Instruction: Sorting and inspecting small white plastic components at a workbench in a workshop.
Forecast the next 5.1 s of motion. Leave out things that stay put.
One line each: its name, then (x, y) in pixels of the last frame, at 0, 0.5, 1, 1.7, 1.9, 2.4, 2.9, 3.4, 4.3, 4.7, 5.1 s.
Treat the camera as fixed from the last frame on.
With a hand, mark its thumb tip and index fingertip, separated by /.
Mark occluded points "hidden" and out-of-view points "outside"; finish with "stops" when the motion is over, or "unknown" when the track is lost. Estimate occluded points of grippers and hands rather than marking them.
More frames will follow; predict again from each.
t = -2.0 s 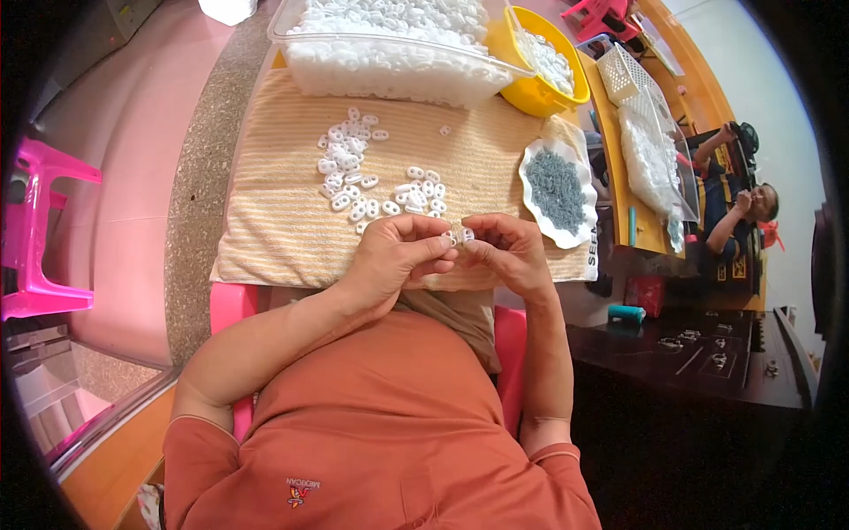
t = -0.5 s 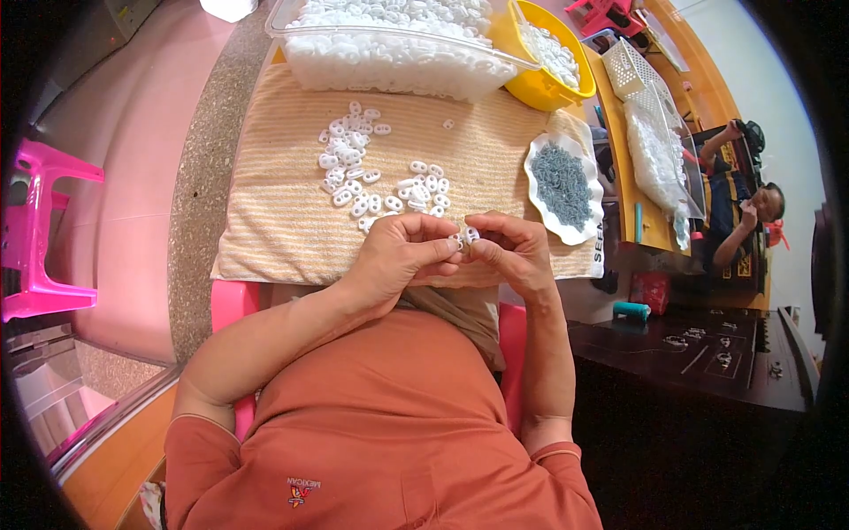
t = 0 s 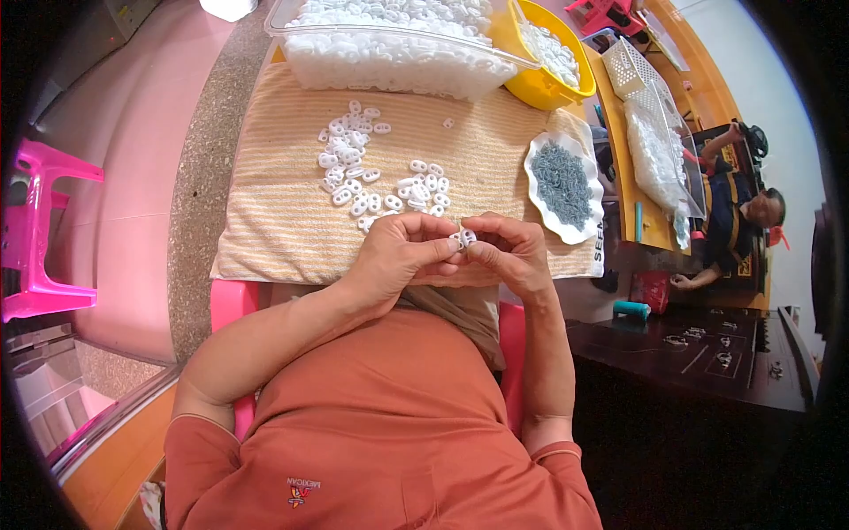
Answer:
left hand: (455, 241)/(457, 234) (457, 242)/(460, 236) (453, 242)/(457, 236) (451, 244)/(453, 239) (452, 242)/(454, 236) (457, 244)/(451, 246) (458, 251)/(450, 251) (457, 240)/(451, 250) (453, 237)/(441, 243) (454, 239)/(440, 243) (443, 217)/(430, 226)
right hand: (471, 247)/(463, 224) (471, 249)/(462, 226) (469, 252)/(461, 229) (469, 255)/(461, 231) (469, 254)/(462, 228) (477, 259)/(463, 231) (464, 271)/(458, 241) (484, 232)/(486, 219) (496, 180)/(496, 166) (486, 183)/(482, 177) (486, 191)/(487, 184)

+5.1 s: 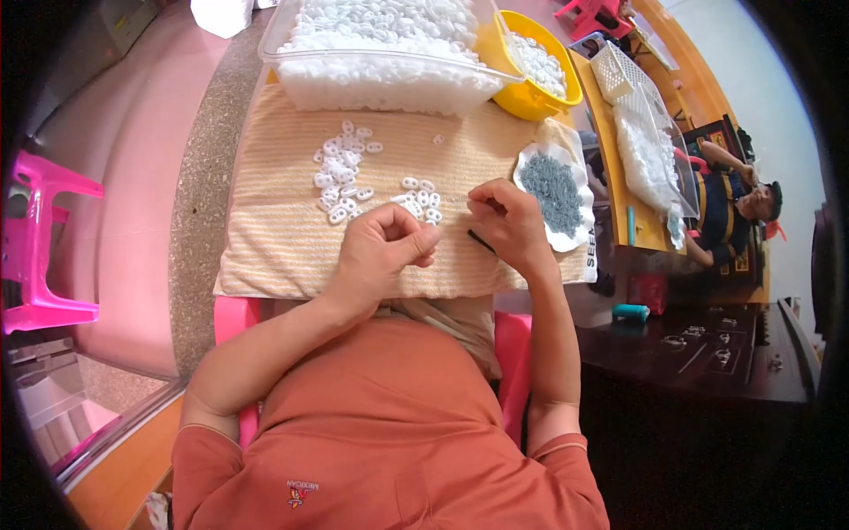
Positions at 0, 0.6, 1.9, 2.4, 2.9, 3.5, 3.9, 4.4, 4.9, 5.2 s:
small white plastic insert: (438, 139) (438, 139) (438, 139) hidden hidden (453, 228) (451, 231) stops
left hand: (435, 232)/(423, 241) (424, 212)/(416, 213) (441, 215)/(437, 214) (440, 136)/(434, 132) (453, 178)/(448, 175) (444, 228)/(446, 220) (442, 230)/(446, 223) stops
right hand: (477, 205)/(477, 197) (476, 223)/(473, 222) (460, 234)/(455, 230) (474, 233)/(471, 228) (487, 222)/(482, 220) (467, 227)/(459, 229) (464, 229)/(455, 231) stops

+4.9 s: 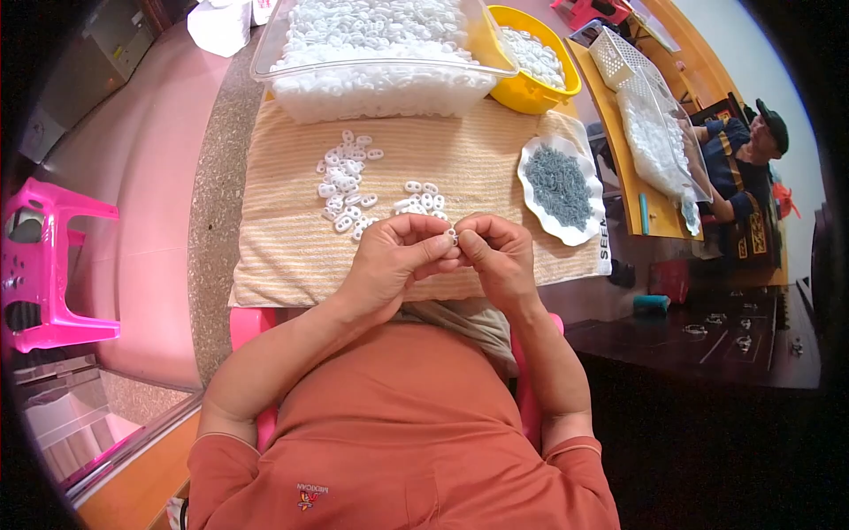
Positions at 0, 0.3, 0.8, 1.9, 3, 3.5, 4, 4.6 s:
small white plastic insert: (451, 236) (451, 236) (450, 236) (445, 234) (417, 205) stops
left hand: (442, 237)/(447, 229) (442, 237)/(447, 229) (443, 237)/(445, 228) (439, 236)/(441, 230) (412, 209)/(412, 200) stops
right hand: (463, 234)/(457, 235) (467, 233)/(458, 231) (466, 233)/(456, 233) (462, 230)/(453, 229) (462, 228)/(459, 215) (452, 227)/(444, 213) (442, 227)/(442, 216) (443, 232)/(442, 218)

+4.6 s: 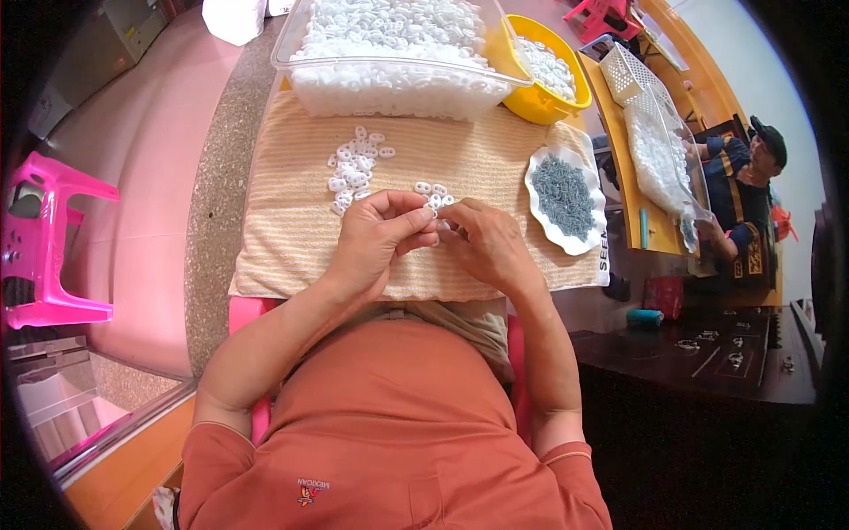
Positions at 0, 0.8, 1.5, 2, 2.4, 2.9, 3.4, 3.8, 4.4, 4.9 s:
small white plastic insert: (430, 209) (435, 215) (440, 222) stops
white oval two-hole plastic shell: (446, 225) (460, 218) stops
left hand: (424, 209)/(424, 203) (428, 216)/(428, 211) (436, 223)/(435, 218) stops
right hand: (449, 233)/(449, 220) (461, 228)/(457, 207) (462, 228)/(458, 209) (459, 230)/(454, 210) (463, 224)/(456, 209) (466, 217)/(456, 210) (466, 221)/(458, 204) (462, 226)/(456, 206) stops

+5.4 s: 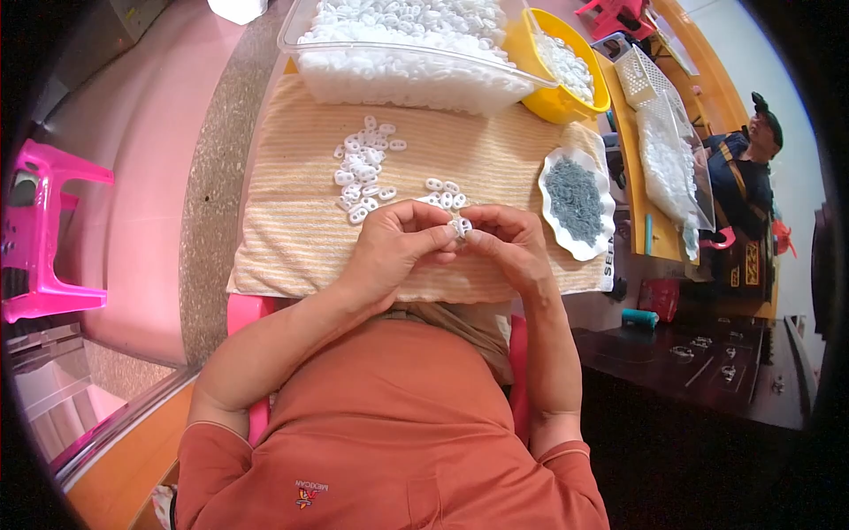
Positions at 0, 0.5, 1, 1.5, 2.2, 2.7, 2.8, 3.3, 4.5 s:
small white plastic insert: (452, 228) (455, 231) (455, 235) (453, 240) (456, 237) (461, 238) (462, 243) hidden hidden
left hand: (449, 228)/(450, 222) (451, 231)/(451, 226) (449, 236)/(450, 231) (448, 241)/(449, 238) (449, 240)/(450, 236) (454, 237)/(451, 236) (457, 242)/(452, 241) (458, 244)/(451, 244) (455, 236)/(452, 242)
right hand: (470, 235)/(461, 213) (469, 241)/(460, 218) (469, 248)/(460, 224) (469, 252)/(459, 230) (471, 247)/(461, 226) (477, 248)/(464, 226) (477, 253)/(466, 229) (473, 260)/(468, 229) (562, 218)/(558, 201)

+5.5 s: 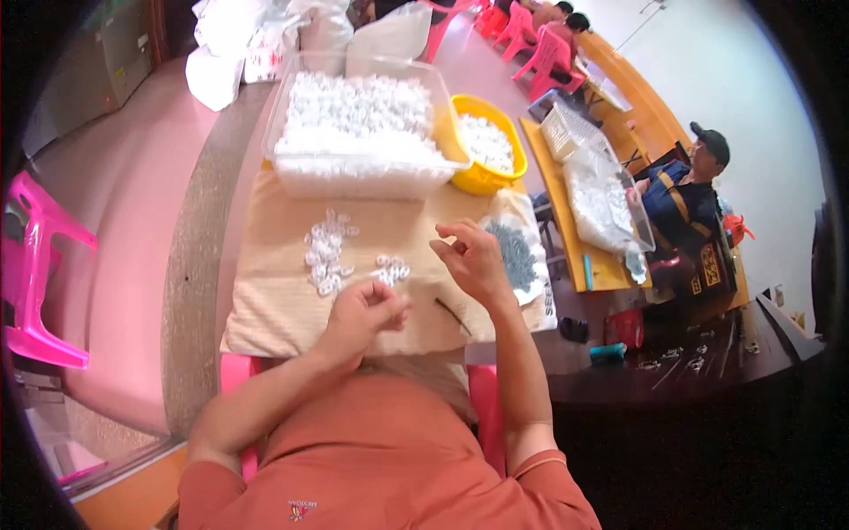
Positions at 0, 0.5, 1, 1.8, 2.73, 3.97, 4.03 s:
white oval two-hole plastic shell: hidden hidden hidden hidden (328, 257) (294, 241) (294, 240)
left hand: (405, 299)/(399, 304) (365, 256)/(362, 262) (350, 240)/(348, 248) (331, 224)/(327, 231) (326, 231)/(340, 236) (286, 212)/(296, 215) (287, 212)/(297, 215)
right hand: (442, 244)/(446, 231) (417, 290)/(416, 267) (400, 302)/(391, 289) (404, 272)/(403, 268) (361, 251)/(361, 236) (336, 277)/(338, 270) (341, 276)/(341, 271)

